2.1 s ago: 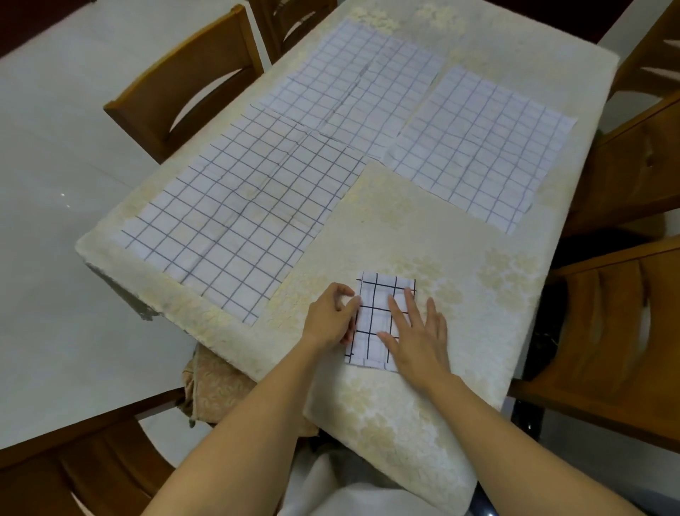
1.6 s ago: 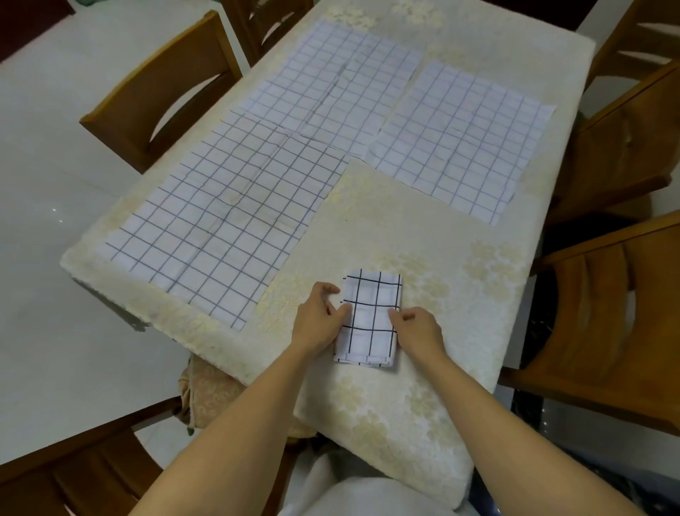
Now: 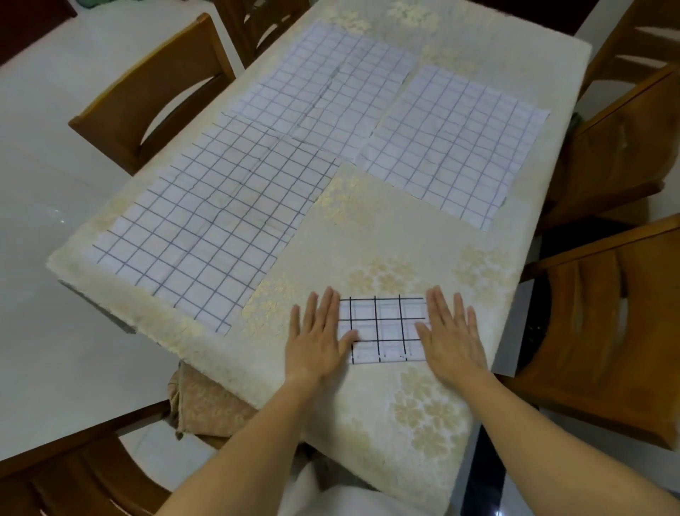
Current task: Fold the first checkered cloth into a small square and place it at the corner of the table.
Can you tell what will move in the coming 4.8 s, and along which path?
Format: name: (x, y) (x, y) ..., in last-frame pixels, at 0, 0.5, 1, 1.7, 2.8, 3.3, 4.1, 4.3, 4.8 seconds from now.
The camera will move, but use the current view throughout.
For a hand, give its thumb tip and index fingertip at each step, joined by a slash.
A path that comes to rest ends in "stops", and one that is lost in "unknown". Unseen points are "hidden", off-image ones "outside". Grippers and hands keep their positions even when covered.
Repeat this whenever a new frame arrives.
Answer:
small folded white checkered cloth: (382, 330) (382, 330) (395, 339) (353, 395) outside outside outside outside outside
left hand: (354, 329)/(331, 294) (373, 331)/(357, 293) (371, 325)/(358, 299) (275, 370)/(300, 380) outside outside outside outside outside
right hand: (424, 322)/(438, 292) (402, 325)/(412, 293) (403, 313)/(401, 301) (387, 338)/(379, 344) outside outside outside outside outside

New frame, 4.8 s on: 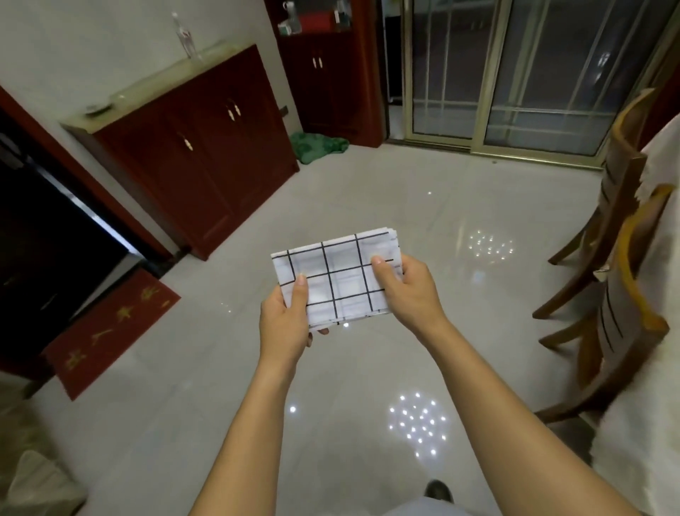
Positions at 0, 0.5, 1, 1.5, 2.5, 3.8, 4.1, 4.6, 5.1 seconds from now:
small folded white checkered cloth: (338, 279) (360, 176) (454, 117) (525, 76) (601, 12) outside outside outside outside
left hand: (302, 275)/(316, 291) (331, 168)/(339, 180) (430, 96)/(420, 118) (507, 55)/(502, 76) outside/(593, 2) outside outside outside outside
right hand: (376, 257)/(370, 272) (387, 161)/(382, 177) (483, 108)/(472, 116) (557, 68)/(543, 74) (629, 2)/(616, 8) outside outside outside outside

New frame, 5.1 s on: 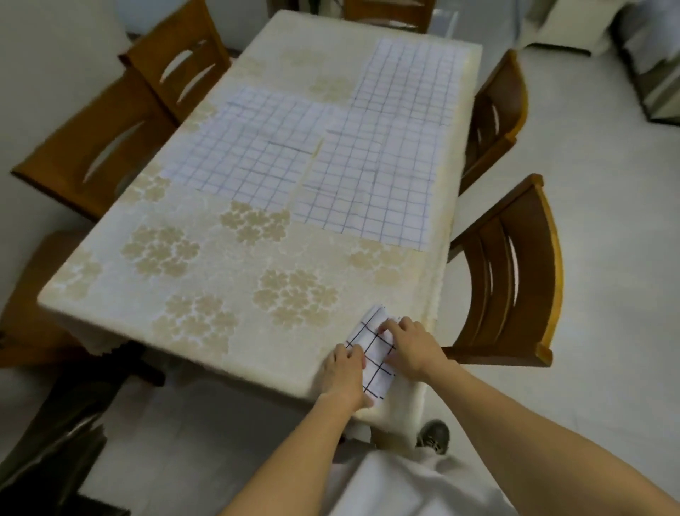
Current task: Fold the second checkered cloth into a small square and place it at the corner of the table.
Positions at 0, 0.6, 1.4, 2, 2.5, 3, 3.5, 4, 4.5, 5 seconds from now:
left hand: (371, 399)/(360, 364) (491, 314)/(469, 301) outside (641, 66)/(634, 69) outside outside outside outside outside outside
right hand: (389, 355)/(381, 329) (560, 286)/(551, 285) outside outside/(679, 85) outside outside outside outside outside outside

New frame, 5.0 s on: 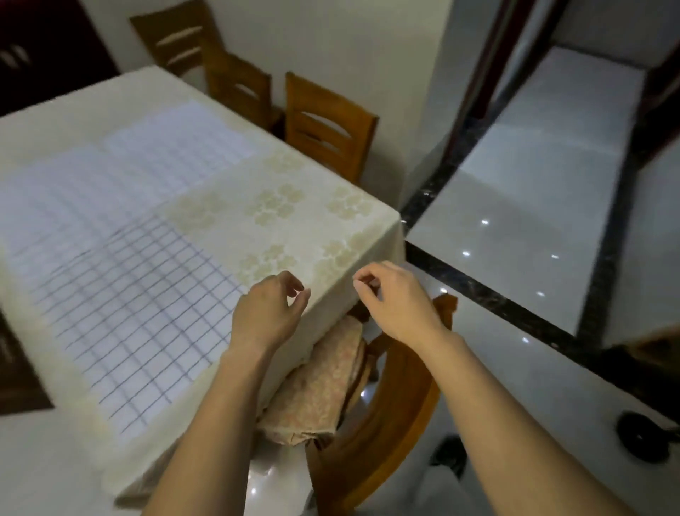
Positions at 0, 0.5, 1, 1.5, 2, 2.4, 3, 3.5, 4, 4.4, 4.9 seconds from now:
white cloth with dark checkered grid: (138, 314) (138, 314) (138, 314) (138, 314) (138, 314) (138, 314) (138, 314) (151, 300) (210, 253) (247, 234) (260, 232)
left hand: (306, 288)/(301, 290) (326, 285)/(319, 291) (304, 238)/(294, 247) (322, 262)/(314, 274) (313, 239)/(294, 254) (243, 254)/(210, 277) (227, 282)/(198, 310) (228, 287)/(197, 311) (239, 278)/(217, 304) (264, 258)/(233, 264) (269, 225)/(239, 232)
right hand: (359, 281)/(357, 280) (360, 250)/(353, 251) (336, 213)/(325, 211) (311, 225)/(298, 230) (304, 203)/(286, 204) (267, 210)/(235, 200) (219, 245)/(194, 241) (176, 267)/(147, 267) (243, 236)/(222, 227) (276, 208)/(263, 204) (276, 207)/(258, 196)

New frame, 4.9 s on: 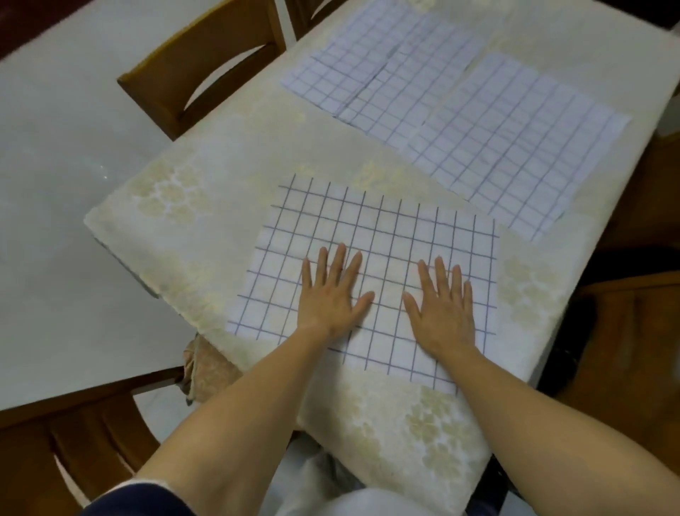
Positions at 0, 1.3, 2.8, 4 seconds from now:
white cloth with dark checkered grid: (370, 279) (378, 285) (386, 277) (398, 282)
left hand: (371, 291)/(354, 252) (302, 217)/(283, 189) (347, 275)/(342, 239) (370, 306)/(394, 233)
right hand: (408, 294)/(427, 263) (424, 235)/(446, 213) (405, 317)/(437, 290) (508, 314)/(505, 330)

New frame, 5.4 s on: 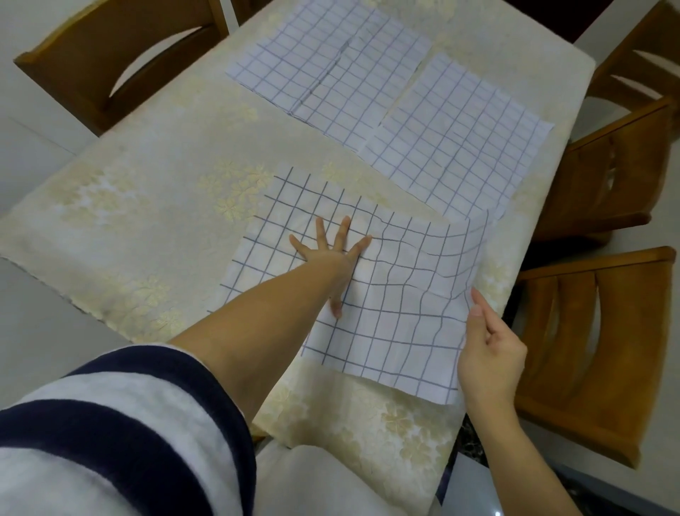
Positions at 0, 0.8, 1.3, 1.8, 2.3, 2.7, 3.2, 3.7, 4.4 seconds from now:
white cloth with dark checkered grid: (367, 282) (303, 243) (300, 266) (295, 265) (297, 264) (296, 263) (297, 264) (302, 266) (317, 290)
left hand: (340, 319)/(361, 230) (264, 190)/(298, 213) (247, 254)/(230, 240) (334, 298)/(321, 265) (343, 303)/(329, 263) (343, 302)/(329, 262) (343, 302)/(329, 262) (345, 298)/(335, 263) (384, 282)/(415, 281)
right hand: (475, 309)/(475, 289) (256, 234)/(267, 177) (328, 302)/(338, 263) (339, 304)/(346, 272) (374, 194)/(376, 205) (382, 180)/(381, 201) (380, 190)/(382, 211) (354, 273)/(362, 282) (374, 299)/(380, 312)

